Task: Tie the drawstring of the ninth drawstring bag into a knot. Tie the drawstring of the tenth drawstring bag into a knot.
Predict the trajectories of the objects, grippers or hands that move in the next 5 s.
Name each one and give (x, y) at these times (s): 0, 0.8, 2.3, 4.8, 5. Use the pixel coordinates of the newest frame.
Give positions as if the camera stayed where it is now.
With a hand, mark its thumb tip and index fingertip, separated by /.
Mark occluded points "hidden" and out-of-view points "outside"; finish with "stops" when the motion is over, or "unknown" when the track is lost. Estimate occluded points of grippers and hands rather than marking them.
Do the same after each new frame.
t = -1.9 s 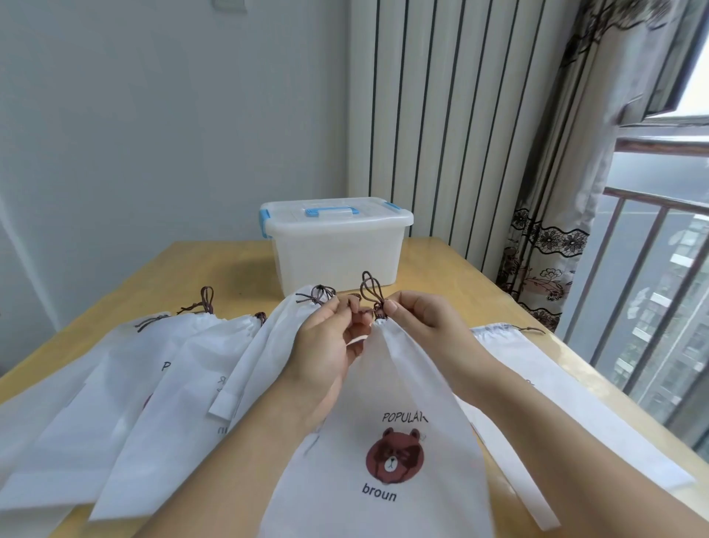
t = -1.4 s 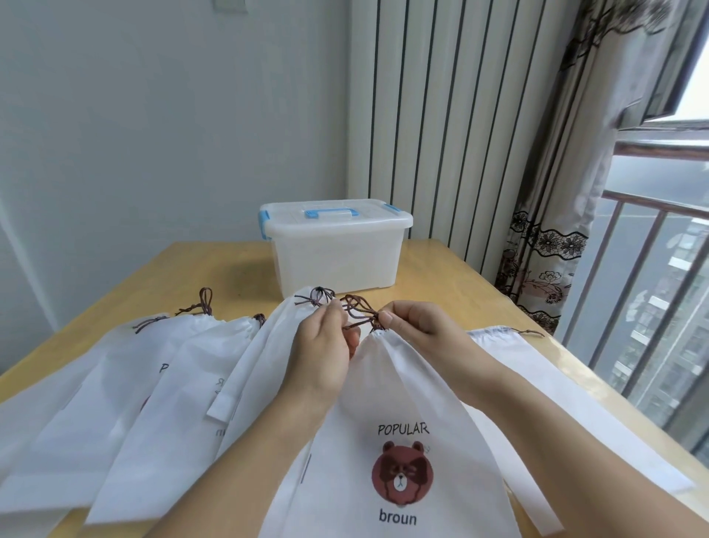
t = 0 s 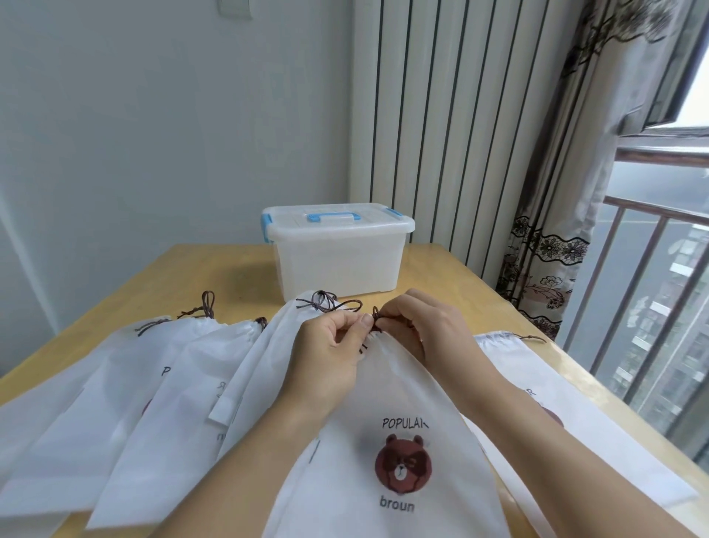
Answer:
white drawstring bag with bear print: (397, 449) (398, 453) (370, 460) (379, 434) (379, 434)
white drawstring bag with bear print: (563, 424) (563, 424) (563, 424) hidden (393, 432)
left hand: (366, 314)/(377, 325) (372, 319)/(363, 304) (370, 319)/(378, 321) unknown
right hand: (383, 317)/(385, 321) (383, 316)/(382, 323) (386, 323)/(382, 340) unknown

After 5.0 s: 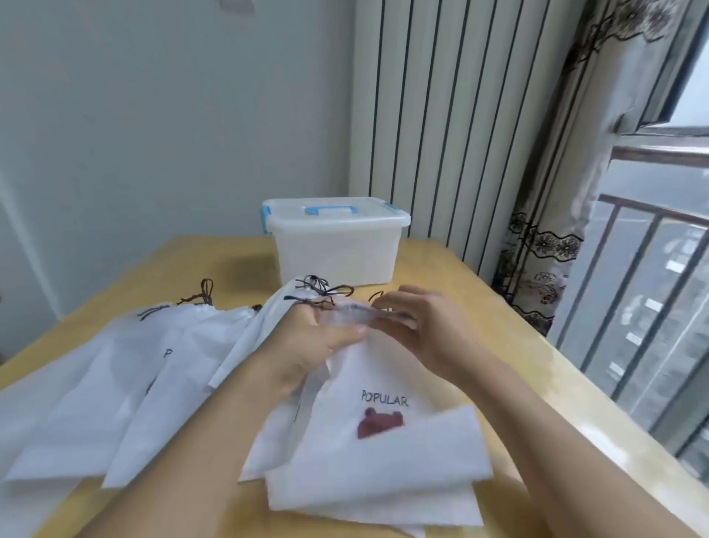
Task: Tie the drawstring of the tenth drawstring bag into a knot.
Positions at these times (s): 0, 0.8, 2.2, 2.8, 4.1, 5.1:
white drawstring bag with bear print: (379, 410) (388, 407) (362, 430) (359, 435) (348, 436) (340, 445)
left hand: (373, 329)/(366, 305) (243, 249)/(285, 275) (368, 296)/(388, 311) (360, 290)/(394, 305) (335, 265)/(356, 276) (379, 302)/(387, 328)
right hand: (377, 326)/(379, 320) (458, 261)/(477, 291) (364, 319)/(364, 320) (381, 297)/(370, 285) (388, 298)/(384, 296) (386, 279)/(364, 306)

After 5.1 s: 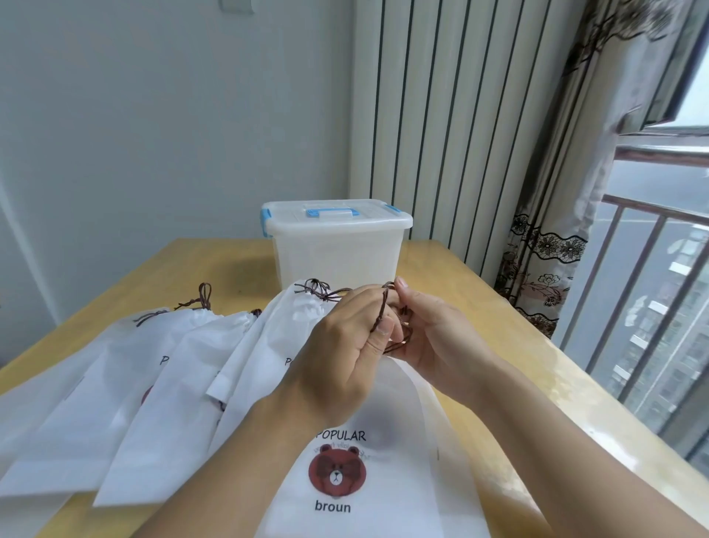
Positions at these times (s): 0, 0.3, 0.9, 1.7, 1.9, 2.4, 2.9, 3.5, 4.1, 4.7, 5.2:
white drawstring bag with bear print: (343, 457) (347, 445) (370, 439) (364, 463) (371, 443) (377, 454) (375, 463) (382, 462) (375, 438) (377, 442) (366, 423)
left hand: (383, 306)/(391, 333) (279, 266)/(287, 294) (365, 350)/(347, 329) (348, 295)/(365, 313) (361, 305)/(380, 318) (376, 305)/(373, 347) (375, 314)/(389, 309) (400, 341)/(405, 333) (339, 286)/(375, 313) (364, 305)/(374, 333) (352, 301)/(353, 297)
right hand: (389, 282)/(367, 310) (459, 265)/(478, 292) (384, 347)/(397, 335) (372, 323)/(389, 348) (380, 309)/(401, 334) (381, 321)/(374, 317) (393, 304)/(381, 299) (379, 314)/(378, 303) (376, 319)/(368, 321) (371, 324)/(370, 335) (369, 320)/(376, 322)

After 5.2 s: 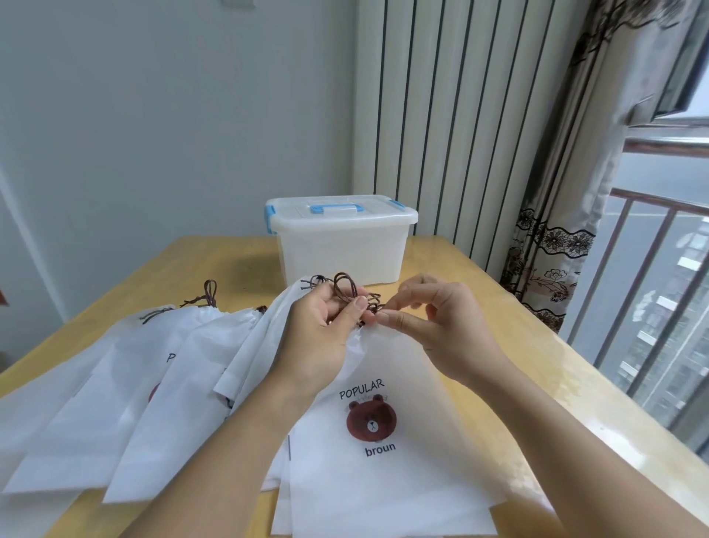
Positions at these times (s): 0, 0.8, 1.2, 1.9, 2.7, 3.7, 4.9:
white drawstring bag with bear print: (374, 419) (376, 425) (374, 444) (371, 448) (363, 452) (379, 450) (408, 451)
left hand: (359, 297)/(360, 293) (368, 300)/(374, 292) (371, 318)/(388, 306) (380, 318)/(385, 302) (374, 321)/(382, 311) (380, 313)/(389, 299) (390, 317)/(400, 303)
right hand: (377, 316)/(383, 319) (368, 316)/(377, 319) (379, 323)/(380, 334) (395, 327)/(384, 297) (385, 328)/(386, 323) (387, 325)/(392, 330) (405, 301)/(382, 315)

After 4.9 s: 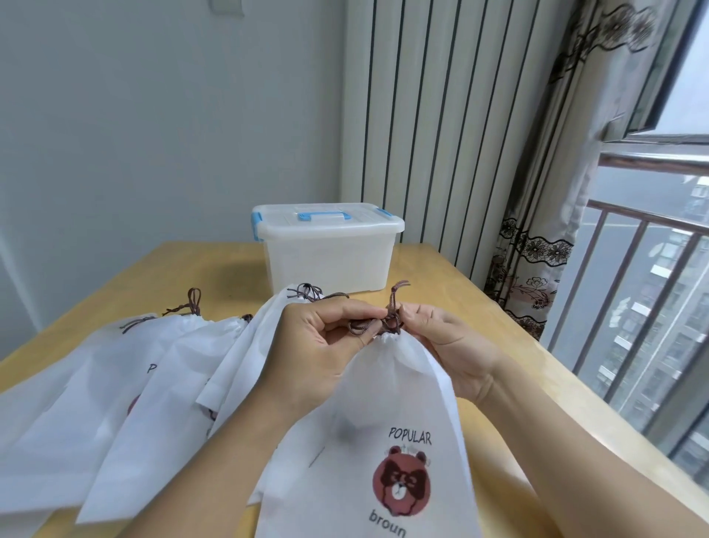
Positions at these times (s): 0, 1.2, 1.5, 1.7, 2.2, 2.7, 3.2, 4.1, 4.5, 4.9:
white drawstring bag with bear print: (393, 460) (383, 435) (379, 435) (367, 431) (358, 437) (352, 436) (367, 428) (369, 440) (371, 429) (387, 437)
left hand: (376, 327)/(385, 313) (370, 332)/(365, 306) (370, 330)/(357, 314) (360, 316)/(356, 298) (365, 323)/(380, 313) (361, 313)/(368, 312) (366, 324)/(374, 323) (373, 328)/(380, 322) (364, 321)/(370, 324) (360, 320)/(371, 329)
right hand: (390, 311)/(368, 324) (375, 340)/(368, 331) (372, 339)/(389, 345) (373, 321)/(377, 338) (372, 312)/(364, 325) (373, 314)/(383, 329) (377, 316)/(382, 330) (372, 315)/(372, 334) (379, 315)/(389, 329) (375, 319)/(362, 323)

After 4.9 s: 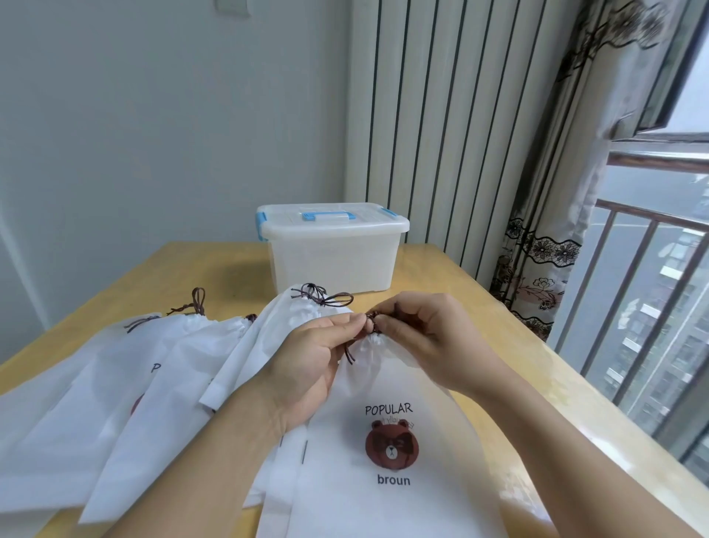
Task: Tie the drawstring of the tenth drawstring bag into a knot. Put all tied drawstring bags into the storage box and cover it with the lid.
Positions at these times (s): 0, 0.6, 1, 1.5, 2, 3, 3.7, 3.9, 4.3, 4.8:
white drawstring bag with bear print: (391, 438) (381, 451) (394, 453) (363, 414) (423, 424) stops
white lid with blue handle: (331, 217) (331, 217) (331, 217) (331, 217) (331, 217) (331, 217) (328, 221) (327, 220) (335, 202) (472, 249)
white plastic storage box with blue latches: (333, 260) (333, 260) (333, 260) (333, 260) (333, 260) (333, 260) (331, 262) (331, 263) (338, 255) (311, 249)
left hand: (365, 320)/(376, 329) (383, 321)/(380, 309) (369, 314)/(376, 310) (338, 319)/(355, 321) (355, 331)/(356, 309) (267, 214)/(258, 225) (262, 249)/(273, 237) (260, 250)/(272, 237) (270, 238)/(279, 223) (241, 227)/(243, 222)
right hand: (380, 320)/(367, 324) (387, 311)/(370, 329) (386, 315)/(368, 332) (381, 329)/(391, 345) (411, 319)/(406, 311) (398, 217)/(400, 236) (313, 225)/(340, 221) (312, 225)/(335, 219) (329, 197)/(358, 204) (471, 233)/(483, 249)

